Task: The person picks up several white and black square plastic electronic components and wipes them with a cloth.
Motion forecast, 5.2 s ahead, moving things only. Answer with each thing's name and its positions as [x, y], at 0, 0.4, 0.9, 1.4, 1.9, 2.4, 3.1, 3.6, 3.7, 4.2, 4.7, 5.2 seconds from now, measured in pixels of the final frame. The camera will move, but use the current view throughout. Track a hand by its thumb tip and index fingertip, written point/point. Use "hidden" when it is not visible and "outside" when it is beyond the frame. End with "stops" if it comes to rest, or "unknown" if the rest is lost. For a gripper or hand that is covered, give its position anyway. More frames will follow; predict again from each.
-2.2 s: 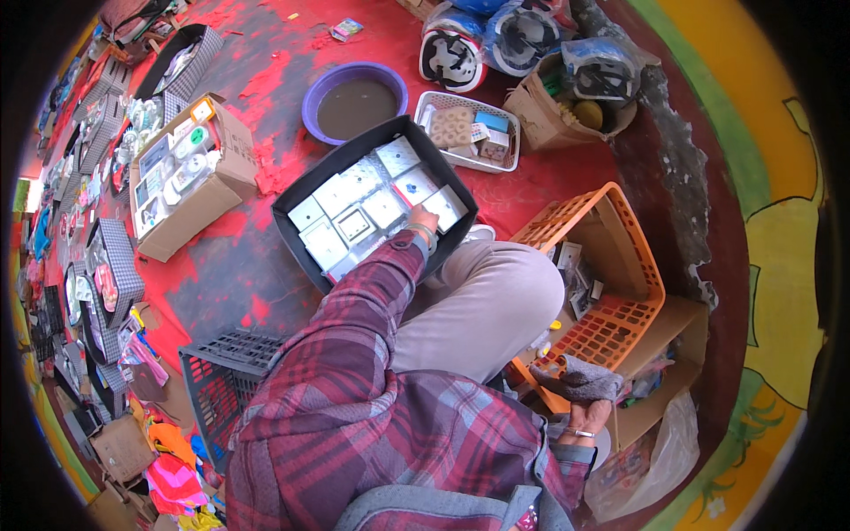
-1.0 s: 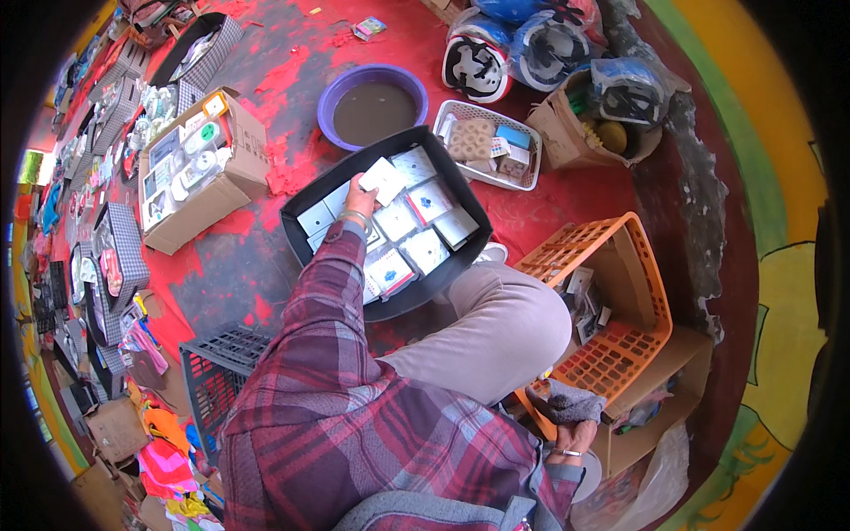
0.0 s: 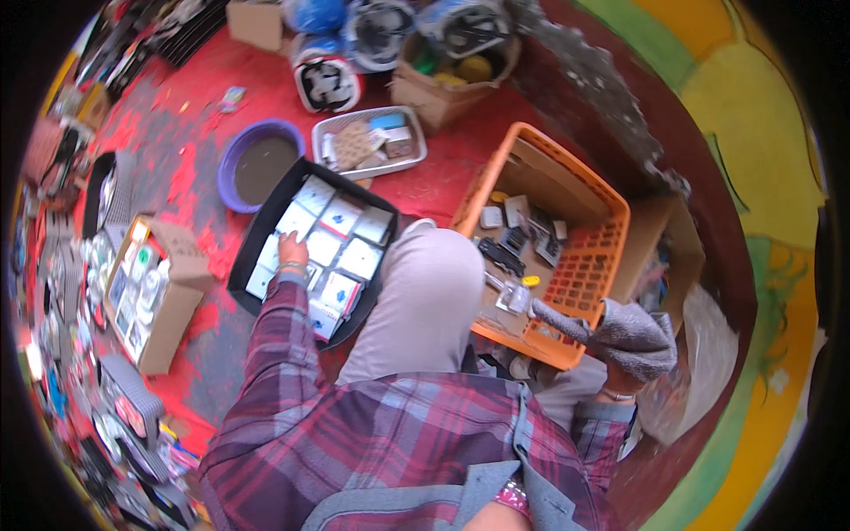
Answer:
grey cloth: [630, 339] [650, 348] [670, 366] [676, 372] [671, 364] [661, 350] [651, 263] [652, 267] [647, 266] [655, 251] [619, 250] [670, 264]
black square switch module with white rockers: [559, 230] [559, 230] [559, 230] [560, 234] [565, 236] [640, 273] [644, 262] [640, 253] [638, 251] [629, 240] [630, 217] [629, 193]
left hand: [304, 240]/[298, 230] [402, 112]/[403, 103] [539, 243]/[535, 233] [554, 251]/[556, 228] [565, 245]/[560, 230] [628, 240]/[644, 270] [620, 282]/[676, 248] [638, 269]/[639, 233] [637, 258]/[638, 228] [635, 205]/[645, 223] [644, 232]/[640, 246] [625, 163]/[639, 166]
right hand: [652, 333]/[639, 318] [669, 341]/[662, 324] [664, 345]/[672, 345] [643, 354]/[660, 351] [655, 355]/[664, 350] [687, 347]/[683, 333] [654, 263]/[655, 233] [655, 257]/[647, 245] [657, 256]/[645, 240] [637, 245]/[661, 228] [623, 232]/[622, 220] [691, 266]/[678, 234]

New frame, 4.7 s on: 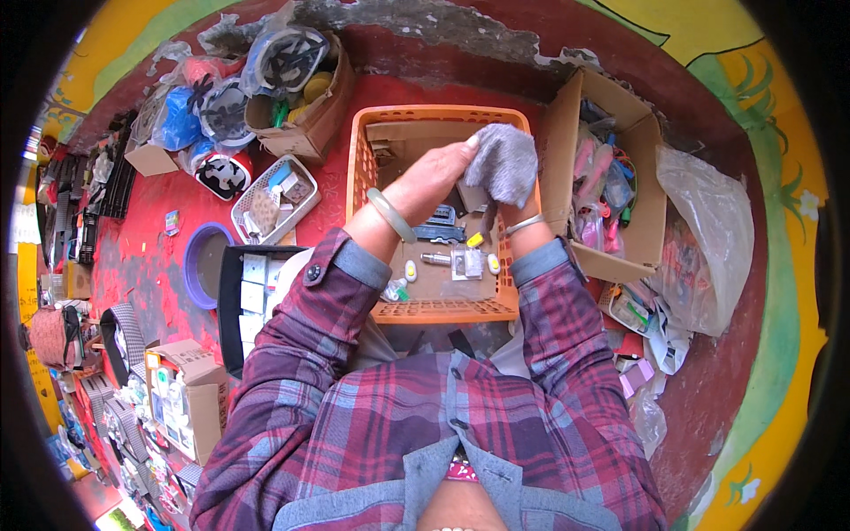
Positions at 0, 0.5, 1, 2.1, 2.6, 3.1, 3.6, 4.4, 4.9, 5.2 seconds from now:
grey cloth: [503, 163] [549, 143] [525, 148] [617, 150] [514, 161] [541, 150] [583, 187] [622, 236] stops
black square switch module with white rockers: [447, 133] [429, 111] [479, 144] [401, 107] [482, 149] [466, 141] [598, 148] [672, 220] [656, 221] [656, 219]
left hand: [467, 136]/[490, 150] [390, 91]/[421, 76] [456, 133]/[477, 109] [378, 98]/[385, 84] [471, 140]/[479, 128] [451, 129]/[464, 125] [493, 188]/[494, 184] [452, 258]/[453, 254] [460, 271]/[474, 261] [445, 262]/[450, 251]
right hand: [493, 143]/[488, 132] [575, 127]/[539, 104] [534, 127]/[530, 114] [635, 139]/[617, 117] [525, 135]/[503, 125] [559, 131]/[540, 119] [626, 159]/[611, 142] [674, 222]/[660, 201] [662, 215]/[650, 196] [660, 215]/[645, 193]

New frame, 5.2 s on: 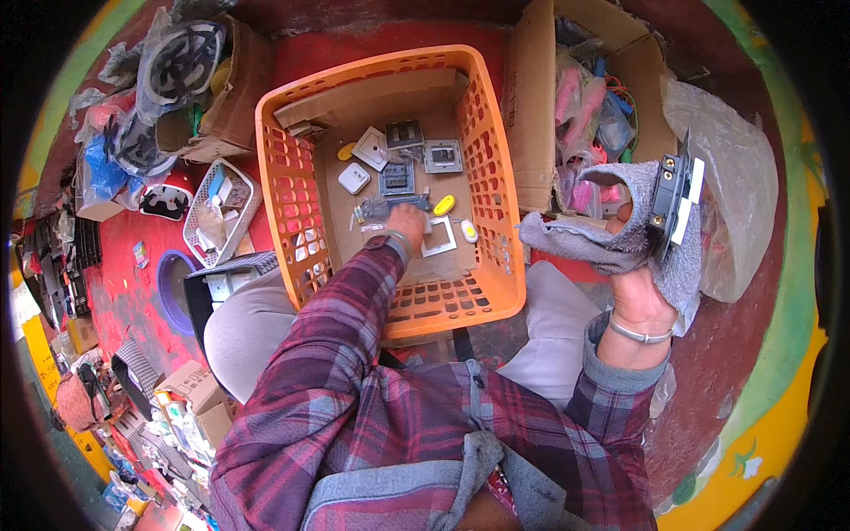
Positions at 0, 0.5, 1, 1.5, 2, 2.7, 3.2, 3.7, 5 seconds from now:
grey cloth: [624, 236] [623, 245] [611, 221] [565, 164] [482, 140] [430, 157] [467, 139] [527, 178] hidden
black square switch module with white rockers: [677, 199] [686, 207] [643, 181] [527, 118] [401, 116] [331, 138] [344, 136] [341, 138] [362, 147]
white square switch frame: [438, 236] [435, 234] [432, 205] [356, 160] [338, 171] [319, 148] [324, 150] [327, 166] [361, 163]
left hand: [414, 235]/[418, 220] [435, 259]/[437, 248] [423, 213]/[422, 204] [305, 165]/[321, 134] [301, 149]/[309, 148] [280, 134]/[288, 116] [310, 138]/[322, 98] [303, 145]/[320, 105] [291, 130]/[353, 105]
right hand: [690, 212]/[669, 178] [696, 223]/[674, 191] [677, 188]/[656, 159] [592, 130]/[566, 101] [478, 115]/[447, 98] [423, 137]/[398, 106] [469, 103]/[439, 83] [514, 179]/[515, 160] [454, 157]/[458, 137]

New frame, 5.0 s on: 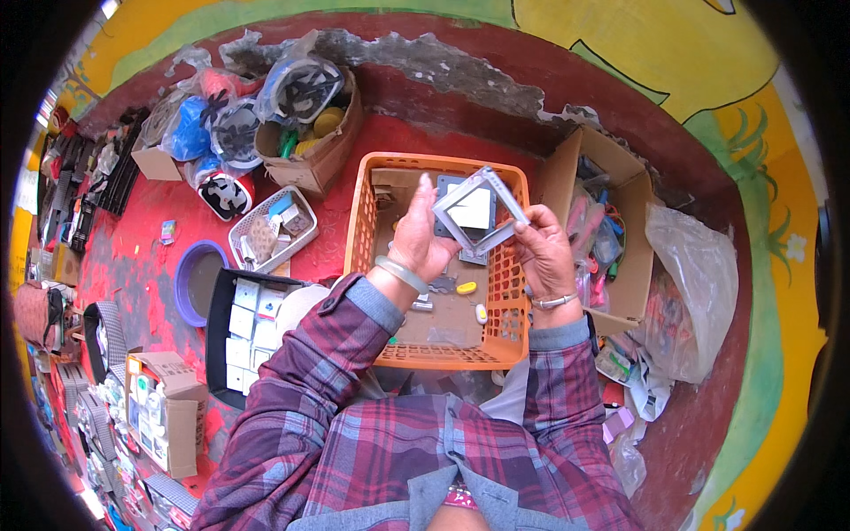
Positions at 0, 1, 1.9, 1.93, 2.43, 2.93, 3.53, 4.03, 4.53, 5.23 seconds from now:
black square switch module with white rockers: [466, 208] [475, 212] [486, 221] [488, 221] [490, 208] [505, 235] [510, 241] [492, 226] [493, 228] [502, 242]
white square switch frame: [481, 211] [546, 202] [489, 219] [489, 220] [490, 207] [508, 227] [518, 255] [492, 226] [493, 225] [502, 239]
left hand: [432, 181]/[465, 183] [439, 187]/[473, 186] [483, 227]/[489, 195] [483, 228]/[488, 194] [492, 237]/[484, 200] [495, 258]/[502, 212] [485, 262]/[498, 212] [485, 240]/[488, 220] [484, 246]/[484, 217] [496, 259]/[499, 231]
right hand: [524, 223]/[525, 215] [575, 216]/[575, 207] [528, 218]/[526, 214] [528, 218]/[526, 215] [529, 222]/[528, 217] [538, 225]/[515, 208] [549, 262]/[535, 205] [523, 216]/[501, 217] [520, 218]/[500, 212] [539, 213]/[515, 214]

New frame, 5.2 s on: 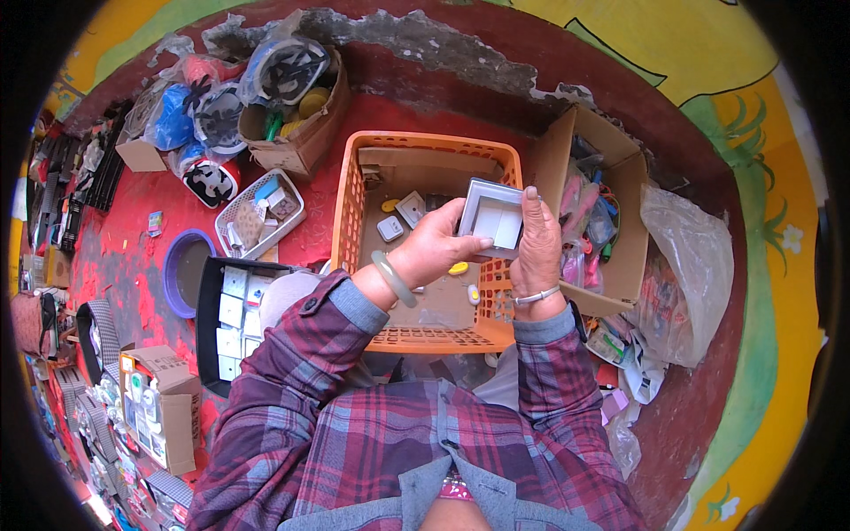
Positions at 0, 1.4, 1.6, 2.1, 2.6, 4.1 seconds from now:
black square switch module with white rockers: [495, 222] [478, 223] [476, 223] [483, 227] [481, 227] [465, 195]
white square switch frame: [495, 219] [478, 223] [476, 223] [482, 226] [481, 227] [465, 195]
left hand: [489, 240]/[491, 210] [453, 183]/[480, 192] [441, 176]/[482, 188] [447, 180]/[487, 197] [460, 190]/[484, 196] [458, 190]/[460, 170]
right hand: [535, 191]/[509, 192] [503, 194]/[499, 181] [498, 198]/[497, 185] [503, 199]/[502, 193] [500, 200]/[495, 193] [493, 206]/[494, 191]

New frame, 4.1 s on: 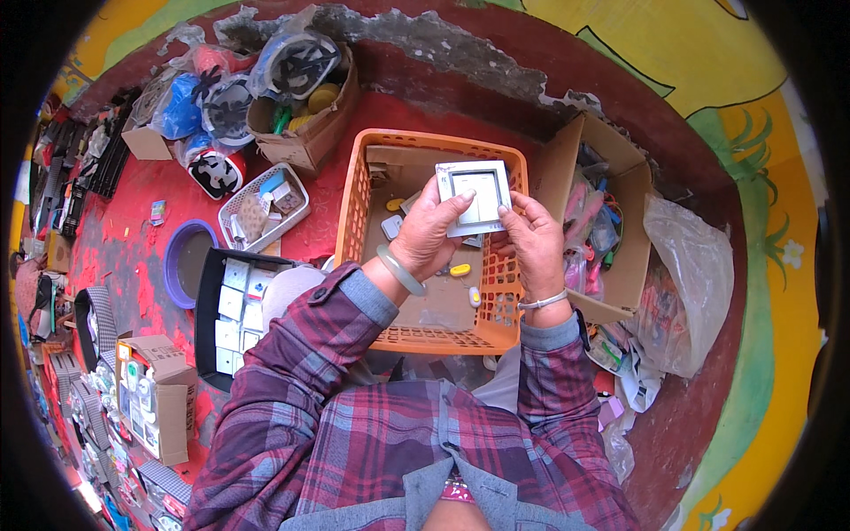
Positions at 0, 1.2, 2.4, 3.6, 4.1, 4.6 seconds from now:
black square switch module with white rockers: [474, 196] [485, 225] [513, 210] [481, 220] [475, 218] [475, 211]
white square switch frame: [474, 196] [485, 224] [513, 210] [481, 219] [475, 218] [475, 211]
left hand: [467, 191]/[469, 172] [462, 186]/[490, 190] [482, 212]/[497, 197] [463, 182]/[479, 194] [449, 180]/[470, 188] [445, 174]/[470, 183]
right hand: [501, 209]/[502, 194] [527, 200]/[502, 195] unknown

